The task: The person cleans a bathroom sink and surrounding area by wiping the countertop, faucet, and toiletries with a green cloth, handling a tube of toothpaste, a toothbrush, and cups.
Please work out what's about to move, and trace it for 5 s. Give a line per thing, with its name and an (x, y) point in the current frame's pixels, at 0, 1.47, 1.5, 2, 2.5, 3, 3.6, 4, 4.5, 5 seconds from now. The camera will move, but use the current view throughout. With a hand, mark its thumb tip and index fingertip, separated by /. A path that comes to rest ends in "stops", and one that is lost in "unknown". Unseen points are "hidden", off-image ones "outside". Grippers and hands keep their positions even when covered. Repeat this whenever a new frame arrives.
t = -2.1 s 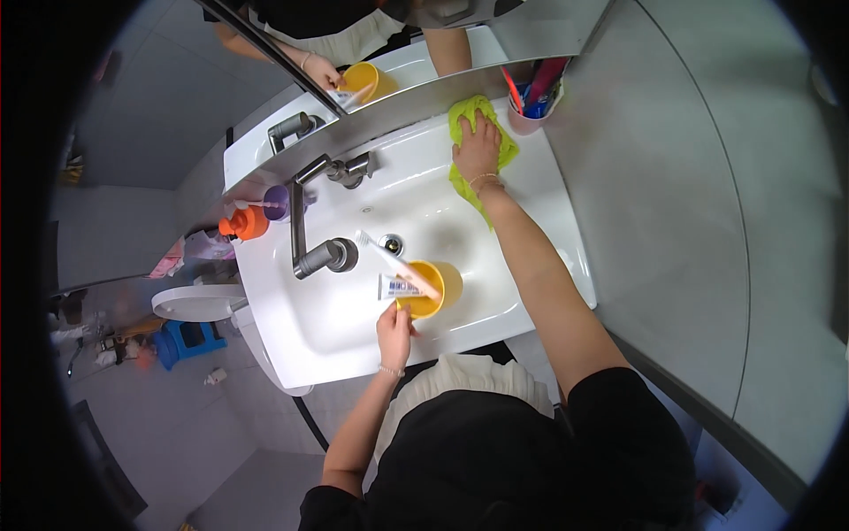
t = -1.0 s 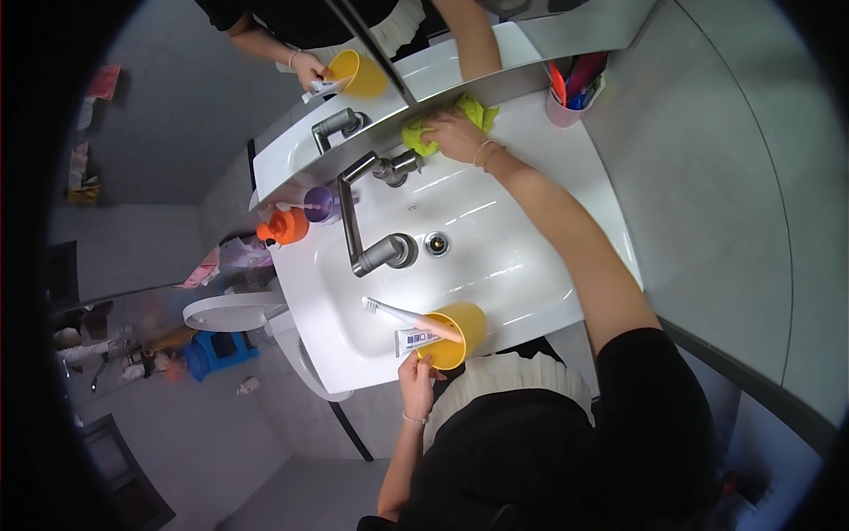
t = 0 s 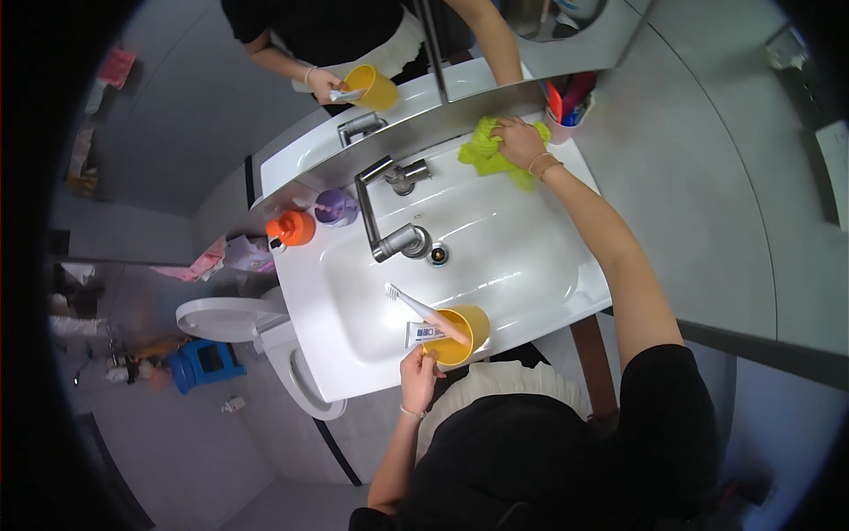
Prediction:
green cloth: (496, 151) (467, 174) (464, 178) (477, 192) (488, 173) (513, 169) (551, 254) (510, 266) (578, 258) (571, 257)
yellow cup with toothbrush and toothpaste: (455, 335) (456, 341) (453, 342) (439, 343) (447, 339) (483, 329) (527, 242) (528, 231) (545, 174) (573, 159)
left hand: (431, 352)/(439, 356) (429, 362)/(437, 362) (427, 362)/(435, 362) (416, 364)/(425, 364) (415, 359)/(424, 359) (440, 343)/(447, 348) (477, 252)/(483, 262) (478, 238)/(471, 247) (514, 174)/(511, 185) (554, 154)/(542, 161)
right hand: (503, 143)/(492, 136) (446, 180)/(438, 172) (446, 180)/(439, 173) (462, 179)/(448, 170) (472, 169)/(469, 153) (502, 155)/(504, 140) (566, 239)/(552, 215) (542, 221)/(506, 215) (577, 251)/(594, 236) (566, 255)/(579, 234)

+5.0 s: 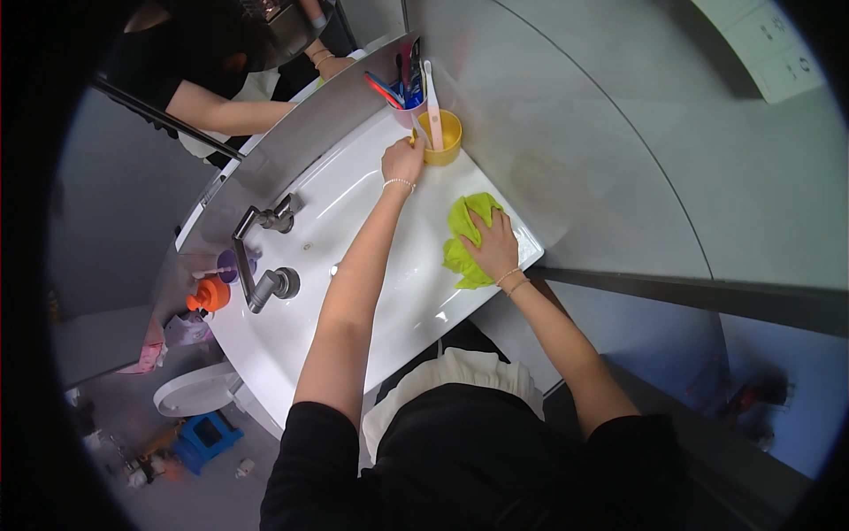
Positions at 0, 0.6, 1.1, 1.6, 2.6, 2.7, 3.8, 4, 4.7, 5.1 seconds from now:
green cloth: (471, 239) (418, 198) (366, 184) (497, 282) (308, 420) (305, 413) (239, 375) (250, 385) (314, 335) (279, 262)
purple cup with toothbrush: (232, 264) (232, 264) (232, 264) (232, 264) (234, 267) (243, 259) (485, 168) (480, 172) stops
left hand: (419, 138)/(414, 148) (394, 245)/(375, 236) (346, 378)/(342, 375) (292, 409)/(295, 407) (321, 424)/(291, 402) (314, 412)/(291, 394) (207, 376)/(211, 367) (216, 369)/(226, 363) (248, 332)/(235, 329) (227, 342)/(210, 339)
right hand: (464, 238)/(472, 212) (408, 208)/(403, 184) (370, 186)/(355, 180) (510, 287)/(499, 268) (246, 277)/(241, 259) (258, 272)/(258, 261) (482, 186)/(492, 184) (483, 193)/(496, 178) (310, 335)/(322, 302) (266, 266)/(271, 230)

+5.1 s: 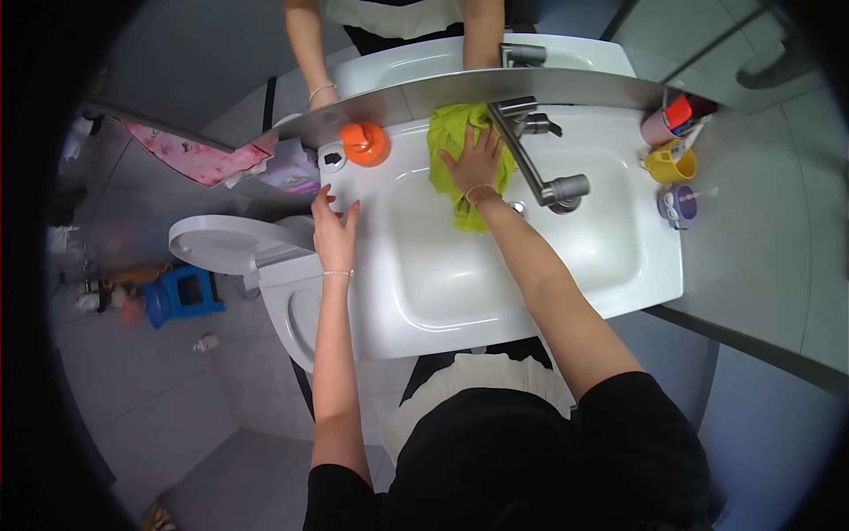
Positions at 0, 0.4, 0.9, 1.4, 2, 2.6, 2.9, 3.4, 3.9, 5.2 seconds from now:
green cloth: (467, 159) (445, 169) (421, 158) (405, 172) stops
orange pump bottle: (363, 143) (363, 139) (341, 226) (316, 330) (324, 317) (351, 281) stops
small round white holder: (332, 159) (332, 159) (332, 159) (330, 158) (358, 204) (383, 316) (373, 387) (365, 476) (327, 516) (223, 461)
small black scrap: (332, 158) (332, 158) (332, 158) (329, 157) (366, 205) (396, 322) (388, 389) (384, 471) (327, 484) hidden
left hand: (356, 203)/(329, 188) (387, 147)/(347, 123) (354, 230)/(335, 213) (329, 333)/(309, 323) (336, 320)/(317, 306) (357, 291)/(322, 272) (381, 391)/(360, 344) (392, 464)/(344, 450) (332, 510)/(316, 502) (228, 460)/(224, 460)
right hand: (439, 153)/(468, 125) (418, 177)/(413, 152) (396, 167)/(398, 137) (335, 176)/(335, 144) (365, 224)/(367, 181) (391, 340)/(392, 283) (391, 397)/(377, 356) (406, 460)/(393, 452) (329, 463)/(327, 466) (254, 323)/(256, 321)

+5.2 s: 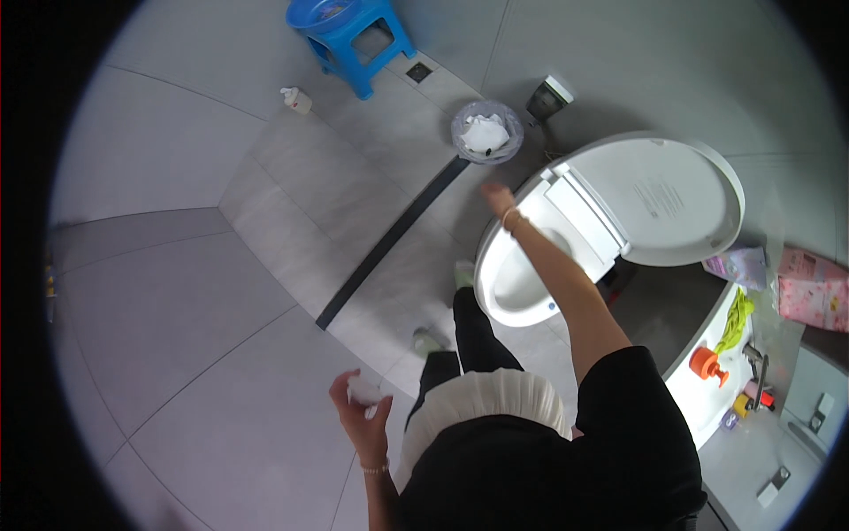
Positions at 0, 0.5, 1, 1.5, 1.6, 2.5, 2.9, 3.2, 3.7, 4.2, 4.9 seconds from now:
small round white holder: (365, 390) (475, 426) (617, 483) (645, 500) (649, 495) (719, 453) (765, 426) (794, 406) (799, 385) (799, 385) (801, 397)
mirrored cabinet door: hidden hidden hidden hidden hidden (819, 368) (819, 412) (810, 451) hidden hidden hidden
left hand: (387, 398)/(344, 375) (471, 418)/(474, 392) (595, 482)/(640, 476) (748, 428)/(745, 422) (768, 410)/(765, 401) (777, 412)/(777, 410) (737, 449)/(745, 434) (740, 453)/(736, 445) (738, 459)/(736, 450) (734, 456)/(735, 447) (740, 453)/(740, 439)
right hand: (482, 193)/(480, 191) (490, 409)/(484, 390) (607, 472)/(611, 459) (640, 498)/(641, 495) (645, 493)/(645, 489) (716, 452)/(717, 448) (761, 425)/(764, 418) (791, 405)/(795, 396) (799, 379)/(806, 376) (793, 379)/(801, 383) (768, 417)/(771, 415)

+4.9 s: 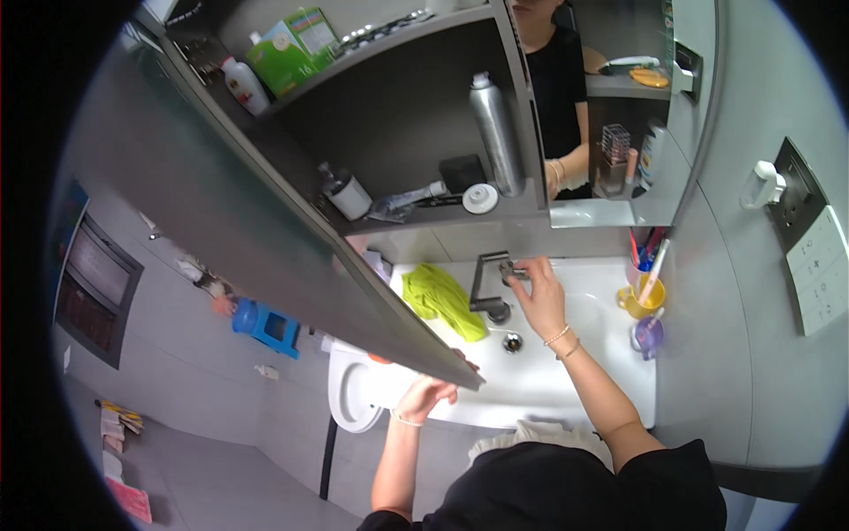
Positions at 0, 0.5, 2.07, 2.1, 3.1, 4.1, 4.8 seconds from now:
green cloth: (440, 299) (440, 299) (437, 300) (432, 305) (424, 348) (528, 407) (416, 369)
orange pump bottle: (379, 357) (379, 357) (379, 357) (379, 357) (352, 348) (434, 276) (434, 276)
mirrored cabinet door: (245, 232) (382, 140) (435, 211) stops
left hand: (446, 373)/(461, 360) (501, 283)/(513, 281) (385, 377)/(363, 358) (386, 375)/(361, 355) (348, 346)/(349, 342) (461, 285)/(453, 268) (409, 375)/(415, 367)
right hand: (513, 281)/(522, 270) (553, 317)/(556, 307) (414, 312)/(421, 285) (411, 319)/(415, 291) (401, 374)/(390, 352) (527, 434)/(516, 412) (469, 289)/(493, 268)

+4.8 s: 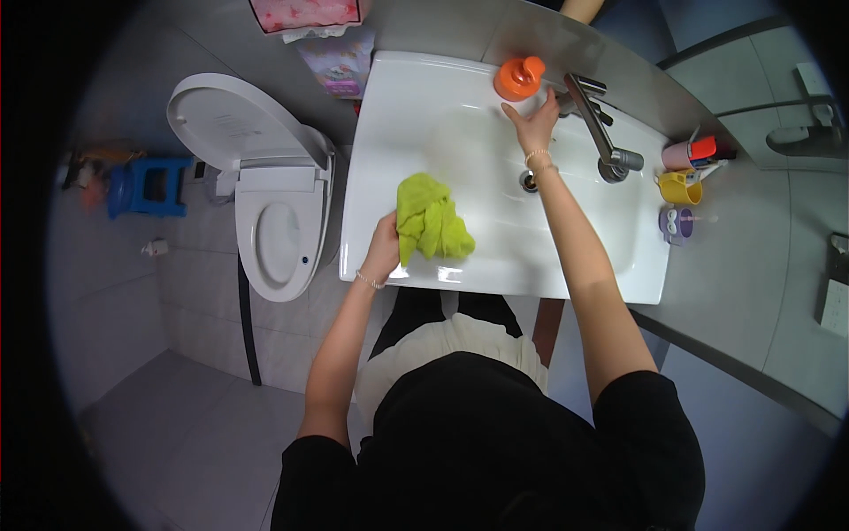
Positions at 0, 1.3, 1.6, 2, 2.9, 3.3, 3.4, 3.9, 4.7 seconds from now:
green cloth: (430, 219) (434, 159) (403, 135) (391, 256) (626, 275) (629, 272) (628, 251) (605, 185) (546, 197)
left hand: (422, 229)/(425, 214) (340, 212)/(330, 201) (294, 279)/(289, 272) (307, 273)/(305, 266) (478, 250)/(471, 243) (496, 262)/(488, 254) (509, 258)/(502, 249) (587, 218)/(569, 173) (554, 183)/(553, 161)
right hand: (506, 104)/(545, 87) (432, 130)/(448, 106) (380, 135)/(385, 97) (374, 296)/(354, 260) (610, 285)/(623, 268) (608, 254)/(619, 239) (614, 226)/(625, 216) (638, 194)/(624, 180) (591, 115)/(592, 110)

